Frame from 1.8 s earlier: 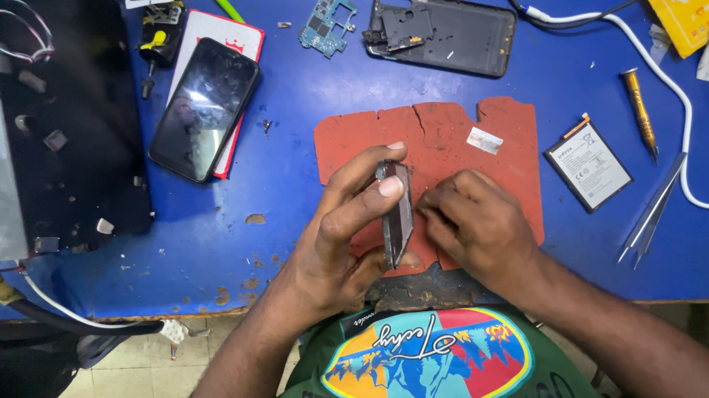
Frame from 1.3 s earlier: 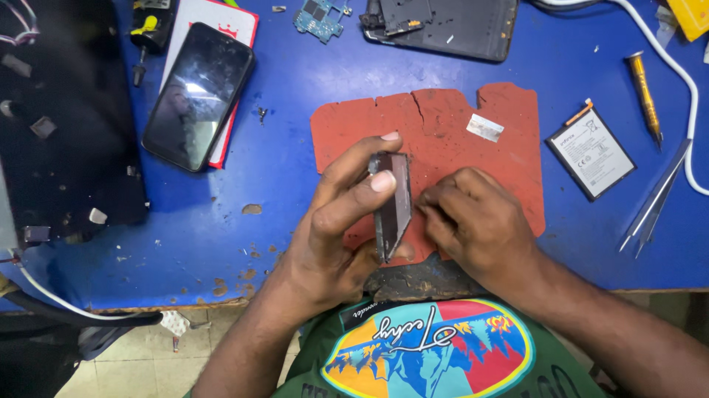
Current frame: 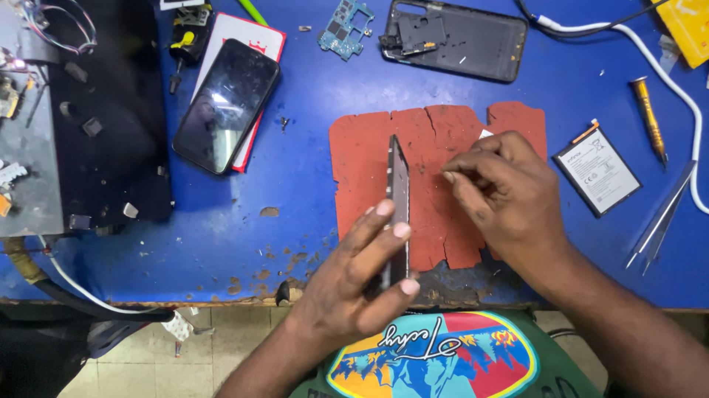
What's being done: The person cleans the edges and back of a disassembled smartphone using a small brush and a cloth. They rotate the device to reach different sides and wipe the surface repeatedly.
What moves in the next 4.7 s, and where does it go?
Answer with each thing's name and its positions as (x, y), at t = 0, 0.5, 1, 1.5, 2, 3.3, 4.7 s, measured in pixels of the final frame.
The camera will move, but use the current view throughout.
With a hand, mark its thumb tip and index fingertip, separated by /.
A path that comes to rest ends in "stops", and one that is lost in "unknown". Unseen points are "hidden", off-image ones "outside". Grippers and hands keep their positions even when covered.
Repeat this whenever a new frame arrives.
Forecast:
small thin scraper blade: (441, 172) (405, 173) (407, 171) (407, 170) (408, 170) hidden (404, 188)
left hand: (410, 285)/(411, 283) (400, 289)/(397, 287) (400, 293)/(399, 290) (405, 294)/(406, 292) (403, 294)/(404, 290) (390, 291)/(386, 288) (392, 286)/(385, 287)
right hand: (454, 179)/(453, 164) (420, 182)/(418, 169) (421, 178)/(418, 165) (420, 182)/(419, 169) (420, 177)/(417, 166) (411, 272)/(412, 257) (418, 192)/(413, 181)

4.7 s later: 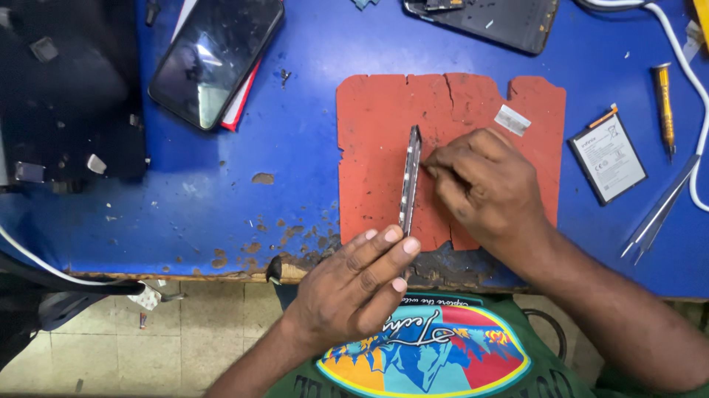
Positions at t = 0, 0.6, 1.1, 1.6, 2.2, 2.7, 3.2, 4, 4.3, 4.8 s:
black and silver smartphone frame: (409, 199) (410, 202) (408, 198) (404, 190) (402, 169) (410, 176) stops
small thin scraper blade: (422, 165) (421, 171) hidden hidden (437, 112) (418, 105) (420, 97) (420, 109) (417, 132) (417, 147)
left hand: (401, 273)/(393, 274) (401, 276)/(394, 280) (398, 274)/(392, 278) (395, 267)/(389, 268) (399, 263)/(399, 236) (403, 269)/(414, 205) (403, 267)/(414, 199) stops
right hand: (437, 170)/(434, 157) (437, 177)/(434, 167) (424, 234)/(424, 223) (415, 276)/(412, 260) (456, 120)/(453, 107) (433, 111)/(436, 97) (436, 105)/(439, 92) (435, 118)/(436, 103) (428, 141)/(430, 125) (427, 158)/(430, 141)

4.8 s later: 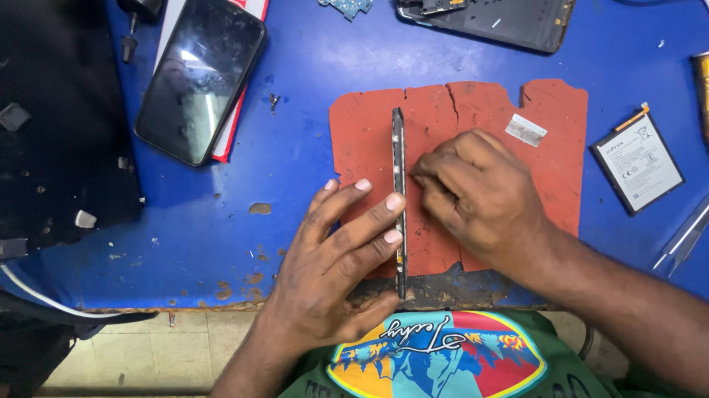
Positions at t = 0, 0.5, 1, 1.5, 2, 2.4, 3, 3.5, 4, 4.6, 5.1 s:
black and silver smartphone frame: (400, 201) (398, 200) (398, 200) (397, 200) (397, 199) (396, 199) (393, 195) (394, 193) (380, 190) (451, 218) (436, 239)
small thin scraper blade: (409, 174) (407, 187) (406, 184) (407, 196) (407, 214) (407, 215) (406, 244) (406, 264) (426, 239) (494, 271) (521, 219)
left hand: (397, 296)/(398, 237) (396, 296)/(395, 238) (394, 292)/(392, 234) (394, 293)/(392, 236) (395, 292)/(392, 238) (395, 291)/(395, 231) (395, 291)/(393, 229) (390, 281)/(391, 228) (382, 278)/(378, 236) (394, 316)/(359, 186) (406, 292)/(381, 194)
right hand: (421, 184)/(422, 168) (420, 201)/(420, 181) (420, 193)/(422, 181) (420, 206)/(420, 194) (420, 227)/(419, 211) (420, 227)/(419, 214) (418, 255)/(418, 241) (420, 275)/(419, 264) (443, 242)/(437, 237) (508, 274)/(508, 258) (547, 230)/(537, 220)

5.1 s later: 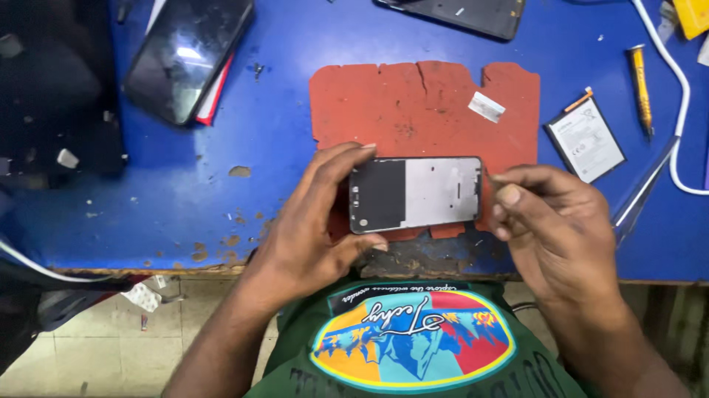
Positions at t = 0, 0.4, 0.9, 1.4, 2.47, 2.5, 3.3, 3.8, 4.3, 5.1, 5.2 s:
black and silver smartphone frame: (415, 193) (415, 194) (410, 196) (418, 192) (419, 192) (419, 192) (420, 193) (419, 193) (420, 192) (397, 161) (403, 157)
small thin scraper blade: (490, 184) (474, 183) (434, 187) (363, 186) (365, 185) (365, 185) (365, 177) (369, 172) (370, 171) (472, 148) (430, 161)
left hand: (386, 248)/(366, 147) (373, 238)/(364, 145) (372, 239)/(362, 194) (351, 247)/(366, 208) (356, 243)/(369, 211) (356, 243)/(369, 212) (359, 245)/(370, 213) (356, 248)/(370, 212) (355, 247)/(370, 210) (387, 222)/(339, 147) (394, 225)/(347, 157)
right hand: (512, 192)/(503, 183) (495, 198)/(484, 184) (443, 190)/(439, 180) (376, 187)/(373, 176) (378, 187)/(375, 176) (379, 186)/(375, 175) (376, 178)/(378, 173) (376, 175)/(383, 176) (377, 173)/(384, 176) (478, 146)/(486, 145) (442, 162)/(445, 155)

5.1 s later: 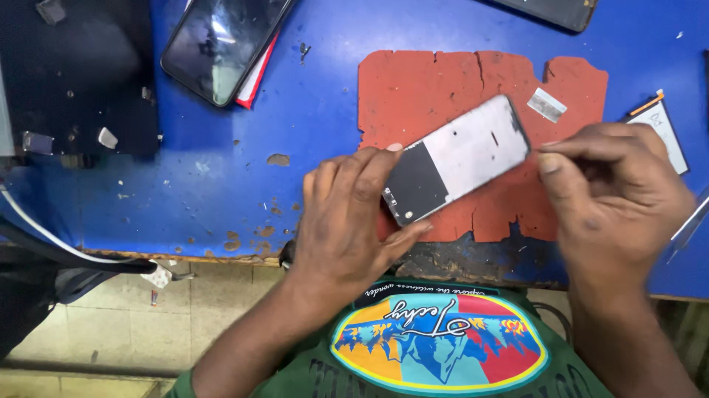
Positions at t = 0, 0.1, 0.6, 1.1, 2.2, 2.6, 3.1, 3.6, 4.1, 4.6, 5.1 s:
small thin scraper blade: (535, 151) (483, 161) (394, 189) (395, 193) (416, 175) (409, 184) (431, 165) (458, 141) (438, 157) (485, 112) (503, 94)
left hand: (432, 224)/(393, 141) (437, 227)/(399, 152) (396, 253)/(409, 229) (399, 256)/(406, 239) (403, 251)/(418, 217) (409, 252)/(420, 225) (409, 252)/(422, 215) stops
right hand: (542, 150)/(553, 150) (497, 163)/(502, 156) (403, 191)/(407, 179) (405, 197)/(409, 186) (421, 183)/(431, 181) (415, 190)/(428, 189) (434, 173)/(447, 174) (464, 146)/(478, 148) (439, 159)/(450, 158) (500, 114)/(509, 121) (513, 102)/(526, 112)

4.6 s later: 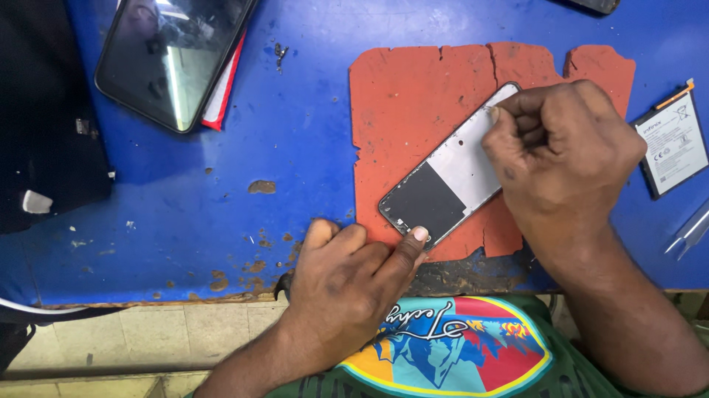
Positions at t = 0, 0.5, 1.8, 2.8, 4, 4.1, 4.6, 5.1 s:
black and silver smartphone frame: (465, 166) (464, 164) (461, 167) (455, 164) (442, 163) (442, 162) (443, 162) (433, 172)
small thin scraper blade: (490, 108) (510, 87) (407, 190) (387, 203) (381, 203) (381, 203) (376, 217) (415, 185)
left hand: (410, 269)/(421, 230) (409, 268)/(420, 229) (417, 265)/(403, 261) (406, 262)/(395, 267) (382, 229)/(355, 129) (383, 229)/(352, 128) (383, 233)/(359, 135) (396, 247)/(351, 143)
right hand: (506, 111)/(518, 119) (522, 95)/(537, 108) (414, 196)/(420, 190) (398, 208)/(400, 200) (393, 209)/(394, 203) (392, 211)/(393, 203) (387, 219)/(383, 209) (433, 183)/(431, 173)

